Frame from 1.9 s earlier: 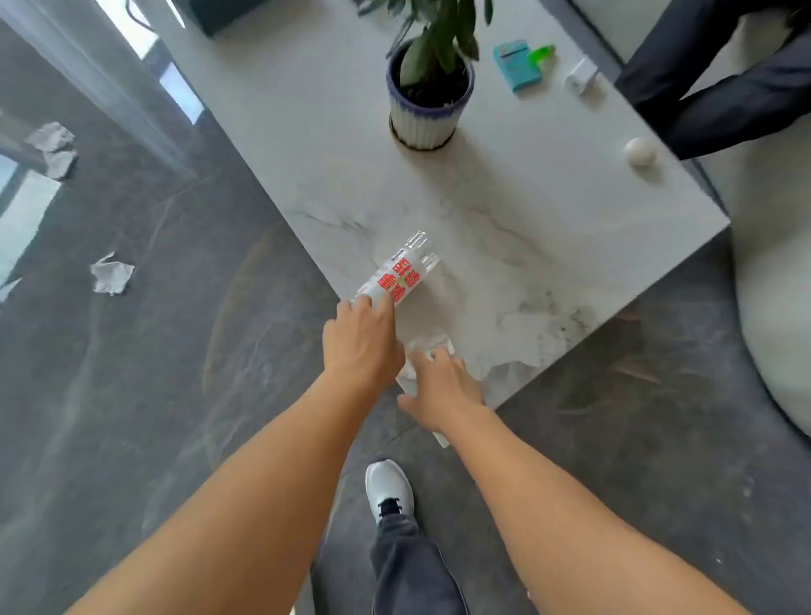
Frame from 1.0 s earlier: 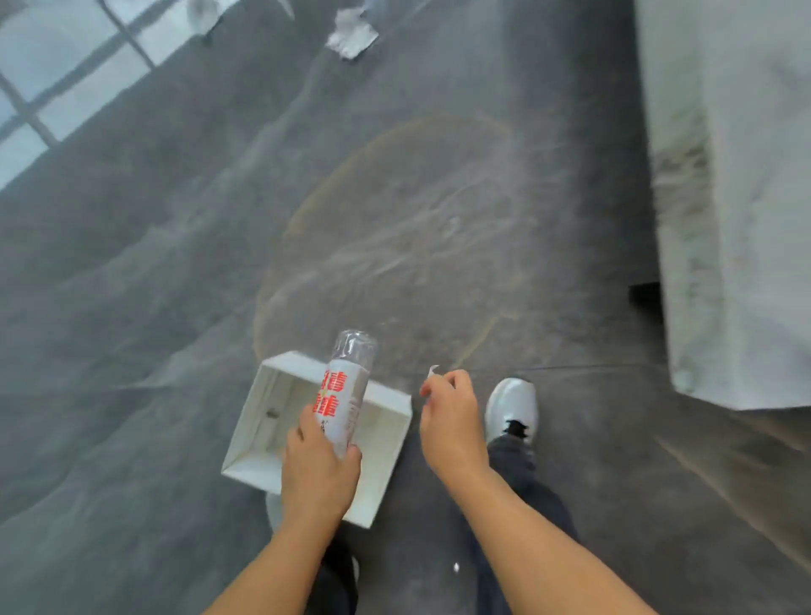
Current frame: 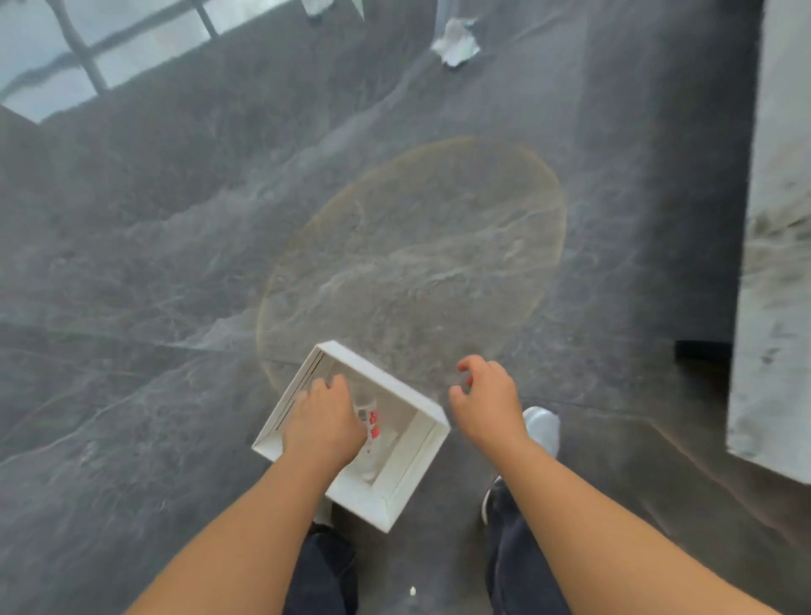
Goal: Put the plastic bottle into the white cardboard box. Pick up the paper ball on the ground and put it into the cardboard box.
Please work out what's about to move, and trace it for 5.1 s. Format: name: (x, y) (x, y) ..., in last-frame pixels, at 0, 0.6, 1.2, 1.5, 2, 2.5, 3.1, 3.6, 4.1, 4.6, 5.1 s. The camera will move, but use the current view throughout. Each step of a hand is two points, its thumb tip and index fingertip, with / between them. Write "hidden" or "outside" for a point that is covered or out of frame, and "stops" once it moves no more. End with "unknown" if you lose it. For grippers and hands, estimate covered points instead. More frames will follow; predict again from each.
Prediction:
crumpled white paper: (456, 43) (456, 43) (456, 43) (456, 43) (456, 43) (448, 43) (471, 89) (395, 327) (296, 434) hidden hidden
crumpled white paper: (317, 5) (317, 5) (317, 5) (317, 5) (317, 5) (316, 24) (412, 60) (421, 267) (332, 411) (341, 414) hidden
left hand: (352, 413)/(343, 396) (650, 202)/(627, 176) outside outside outside outside (415, 34)/(423, 45) (422, 242)/(436, 263) (351, 400)/(356, 416) (359, 335)/(379, 352) (438, 22)/(455, 32)
right hand: (459, 383)/(459, 364) outside/(801, 214) outside outside outside (427, 49)/(438, 34) (468, 105)/(465, 91) (377, 334)/(379, 335) (296, 434)/(299, 433) (306, 424)/(327, 433) (431, 176)/(440, 181)

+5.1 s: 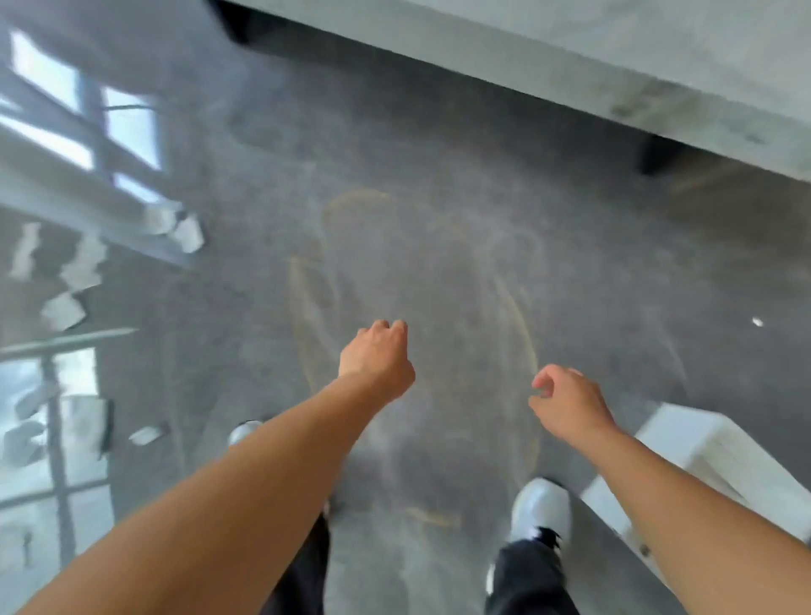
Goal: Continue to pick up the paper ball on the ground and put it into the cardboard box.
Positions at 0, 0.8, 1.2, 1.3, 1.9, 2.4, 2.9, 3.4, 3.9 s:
crumpled white paper: (160, 218) (160, 218) (160, 218) (160, 218) (154, 246) (145, 289) (295, 491) outside (700, 579)
crumpled white paper: (188, 233) (188, 233) (188, 233) (184, 235) (209, 222) (203, 291) (382, 533) outside (696, 593)
left hand: (396, 358)/(400, 341) outside (128, 236)/(135, 217) (148, 231)/(150, 202) (124, 222)/(138, 216) (123, 296)/(148, 277) (269, 508)/(301, 476) outside (676, 579)/(700, 558)
right hand: (536, 400)/(536, 389) (63, 242)/(76, 231) (160, 237)/(176, 218) (174, 243)/(182, 223) (205, 216)/(208, 214) (199, 311)/(190, 304) (373, 568)/(389, 532) outside outside

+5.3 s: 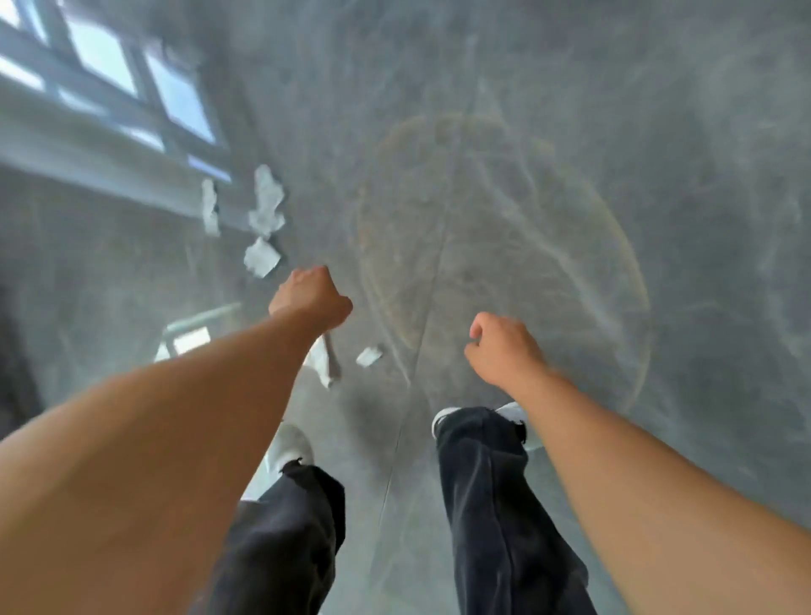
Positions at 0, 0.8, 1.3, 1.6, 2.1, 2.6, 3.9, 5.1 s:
large triangular white paper scrap: (319, 360) (319, 360) (388, 374) (475, 393) outside hidden hidden hidden
small white paper scrap: (369, 356) (369, 356) (367, 358) (432, 344) outside hidden outside hidden
left hand: (336, 304)/(326, 298) (316, 390)/(322, 353) (323, 360)/(327, 355) (379, 331)/(385, 326) outside unknown
right hand: (475, 344)/(473, 338) (357, 378)/(349, 356) (374, 355)/(373, 352) (443, 346)/(439, 339) outside unknown

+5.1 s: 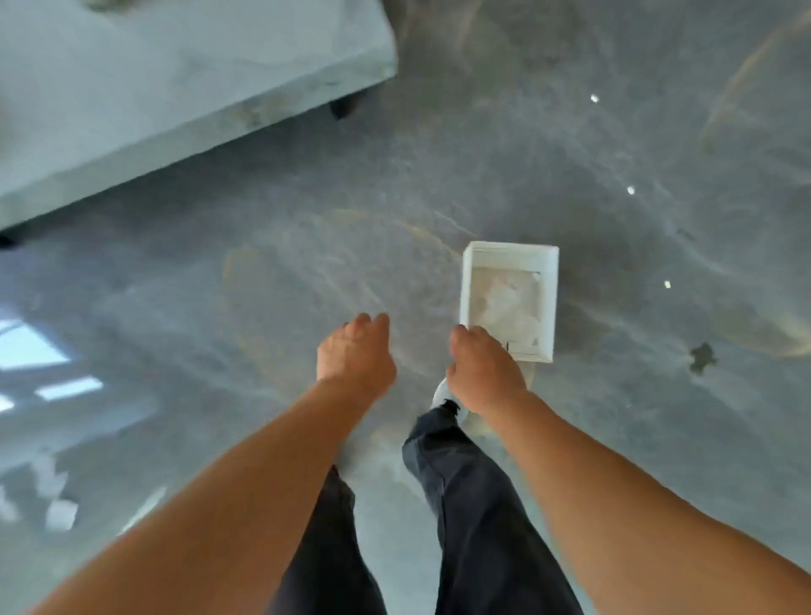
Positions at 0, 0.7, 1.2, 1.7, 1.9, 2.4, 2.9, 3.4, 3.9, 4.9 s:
left hand: (375, 352)/(382, 337) outside outside outside outside outside outside outside outside outside
right hand: (457, 358)/(456, 345) outside outside outside outside outside outside outside outside outside

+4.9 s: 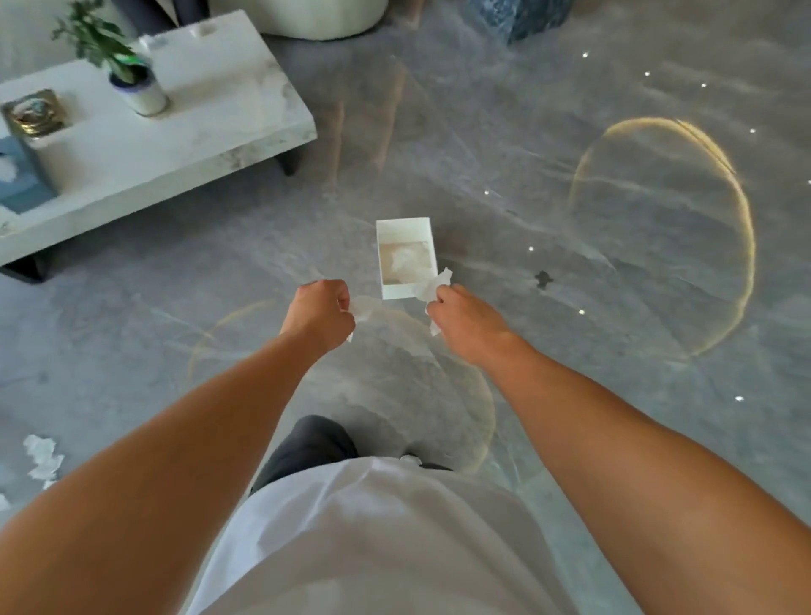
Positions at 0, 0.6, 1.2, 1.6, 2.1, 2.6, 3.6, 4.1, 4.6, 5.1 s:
crumpled white paper: (351, 332) (413, 198) (411, 255) hidden hidden hidden hidden hidden hidden hidden
wide crumpled white paper: (436, 292) (444, 199) (420, 247) hidden hidden hidden hidden hidden hidden hidden
crumpled white paper: (47, 468) (47, 468) (47, 468) (47, 468) (47, 468) (47, 468) (47, 468) (47, 468) (47, 468) (37, 453)
crumpled white paper: (40, 447) (40, 447) (40, 447) (40, 447) (40, 447) (40, 447) (40, 447) (40, 447) (40, 447) (24, 433)
left hand: (334, 317)/(345, 314) (394, 203)/(403, 199) (405, 259)/(409, 258) (393, 272)/(390, 268) (331, 229)/(329, 228) (156, 354)/(155, 354) outside outside (31, 464)/(17, 471) (36, 464)/(34, 464)
right hand: (451, 321)/(438, 314) (450, 214)/(446, 213) (433, 254)/(429, 255) (426, 252)/(420, 252) (365, 202)/(356, 205) (205, 216)/(202, 219) outside outside (18, 442)/(14, 449) (25, 424)/(24, 427)

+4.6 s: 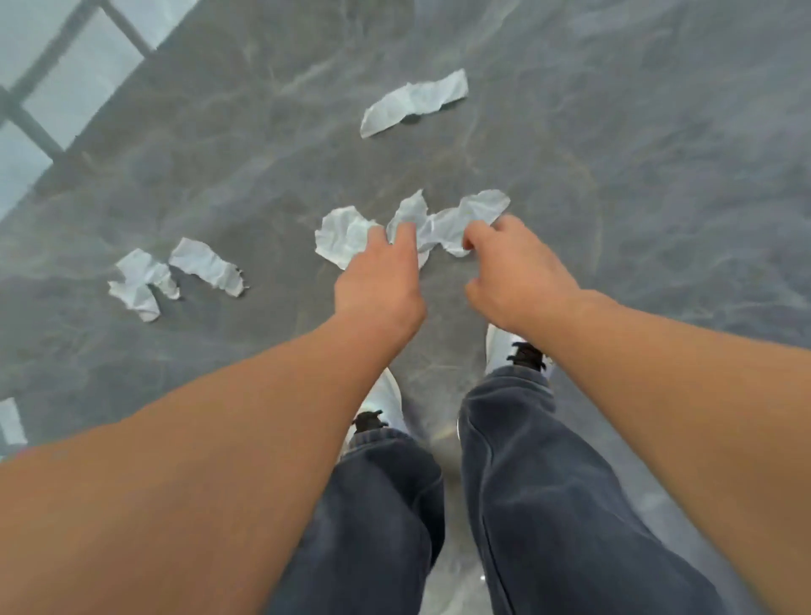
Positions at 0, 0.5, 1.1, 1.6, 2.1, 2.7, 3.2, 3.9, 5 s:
crumpled white paper: (411, 222) (439, 262) hidden hidden hidden outside outside hidden hidden
crumpled white paper: (468, 218) (508, 239) hidden hidden hidden outside outside hidden hidden
left hand: (399, 294)/(405, 243) (408, 264)/(416, 252) unknown
right hand: (478, 275)/(468, 245) (532, 250)/(525, 245) unknown

